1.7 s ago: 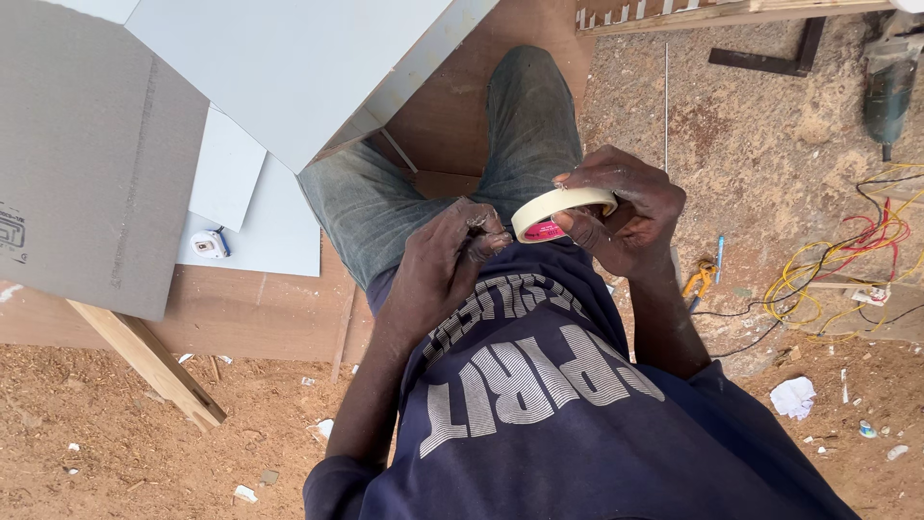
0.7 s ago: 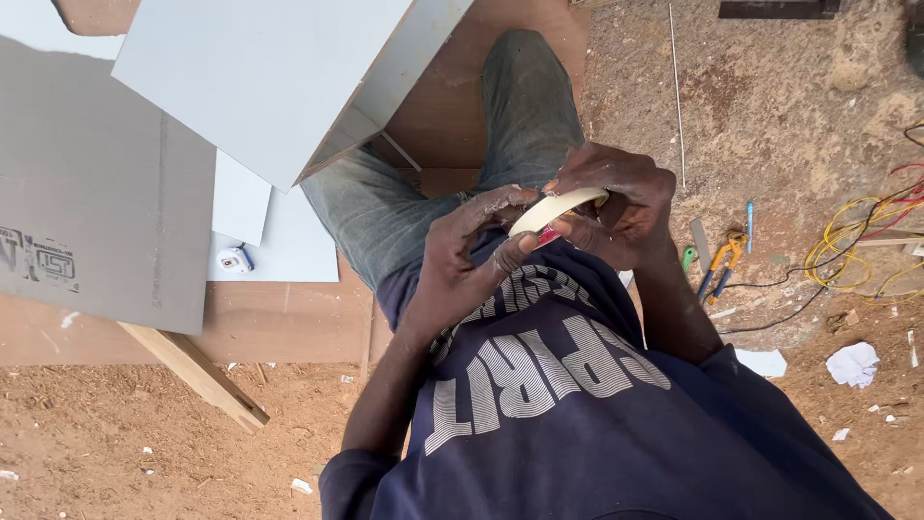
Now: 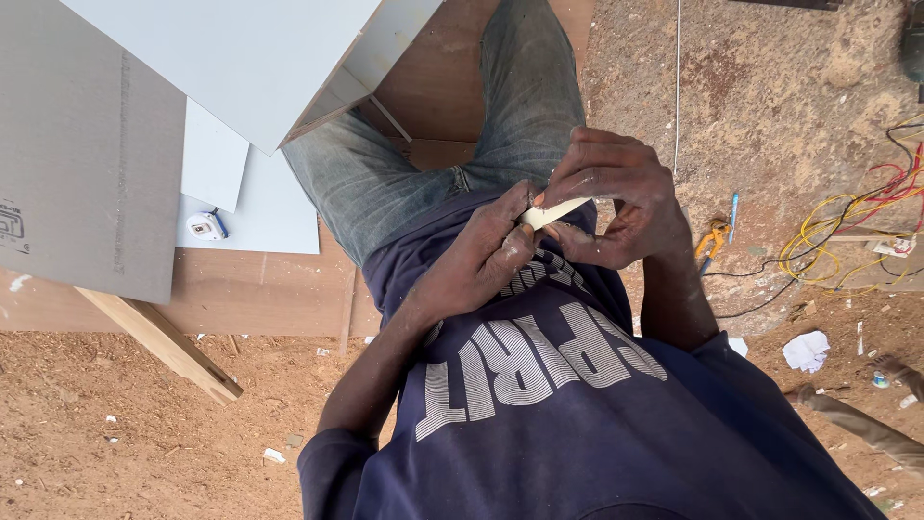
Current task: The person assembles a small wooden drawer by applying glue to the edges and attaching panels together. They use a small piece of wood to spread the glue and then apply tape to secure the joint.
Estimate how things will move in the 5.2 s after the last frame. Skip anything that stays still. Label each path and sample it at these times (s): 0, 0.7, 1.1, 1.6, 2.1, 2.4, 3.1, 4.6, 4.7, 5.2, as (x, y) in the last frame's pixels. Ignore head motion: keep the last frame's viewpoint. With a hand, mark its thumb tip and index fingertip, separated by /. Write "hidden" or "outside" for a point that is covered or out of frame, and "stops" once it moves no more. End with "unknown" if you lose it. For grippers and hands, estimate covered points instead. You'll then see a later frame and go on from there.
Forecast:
roll of cream masking tape: (563, 214) (571, 197) (551, 205) (560, 73) outside outside hidden hidden hidden (505, 36)
left hand: (530, 232)/(546, 225) (537, 231)/(545, 184) (515, 195)/(527, 161) (546, 70)/(549, 29) outside outside outside outside outside outside
right hand: (554, 228)/(546, 201) (573, 195)/(563, 159) (559, 162)/(551, 137) (562, 76)/(552, 81) outside outside outside outside outside (536, 24)/(523, 21)

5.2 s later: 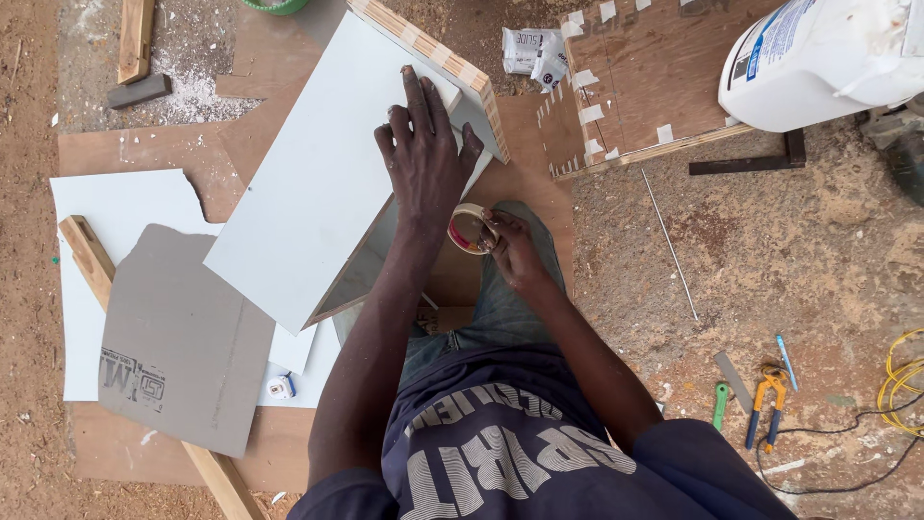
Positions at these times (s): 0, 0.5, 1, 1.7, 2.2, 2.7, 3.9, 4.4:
roll of cream masking tape: (472, 228) (482, 239) (434, 174) (452, 190) (453, 231) (469, 240) (433, 172) hidden
left hand: (460, 129)/(425, 85) (383, 96)/(346, 67) (376, 108)/(318, 100) (407, 196)/(386, 125) (436, 261)/(425, 223) (447, 273)/(432, 255) (410, 151)/(399, 153) (415, 142)/(346, 119)
right hand: (492, 218)/(484, 218) (495, 231)/(486, 230) (418, 169)/(428, 153) (448, 199)/(451, 172) (452, 273)/(449, 241) (464, 282)/(456, 261) (446, 172)/(460, 196) (446, 168)/(451, 190)

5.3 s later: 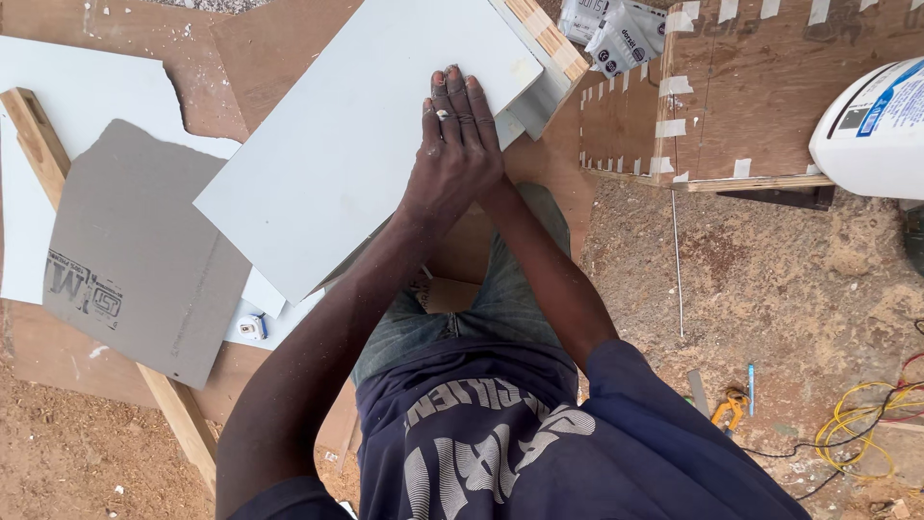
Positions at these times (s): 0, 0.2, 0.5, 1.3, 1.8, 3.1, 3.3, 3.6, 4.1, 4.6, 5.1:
roll of cream masking tape: hidden hidden (483, 222) (483, 262) (484, 257) (480, 267) (477, 264) (474, 268) (470, 267) (457, 261) (441, 207)
left hand: (471, 131)/(465, 91) (469, 117)/(463, 78) (449, 216)/(449, 163) (456, 291)/(456, 267) (456, 293)/(461, 270) (455, 297)/(449, 274) (452, 296)/(451, 270) (453, 305)/(449, 280) (461, 312)/(428, 263) (443, 257)/(435, 242) (431, 175)/(415, 174)
right hand: (459, 141)/(454, 125) (464, 159)/(464, 141) (478, 255)/(478, 221) (469, 299)/(466, 267) (468, 299)/(467, 273) (473, 302)/(465, 269) (467, 301)/(463, 268) (463, 306)/(454, 274) (466, 305)/(453, 270) (468, 272)/(467, 275) (444, 208)/(452, 233)

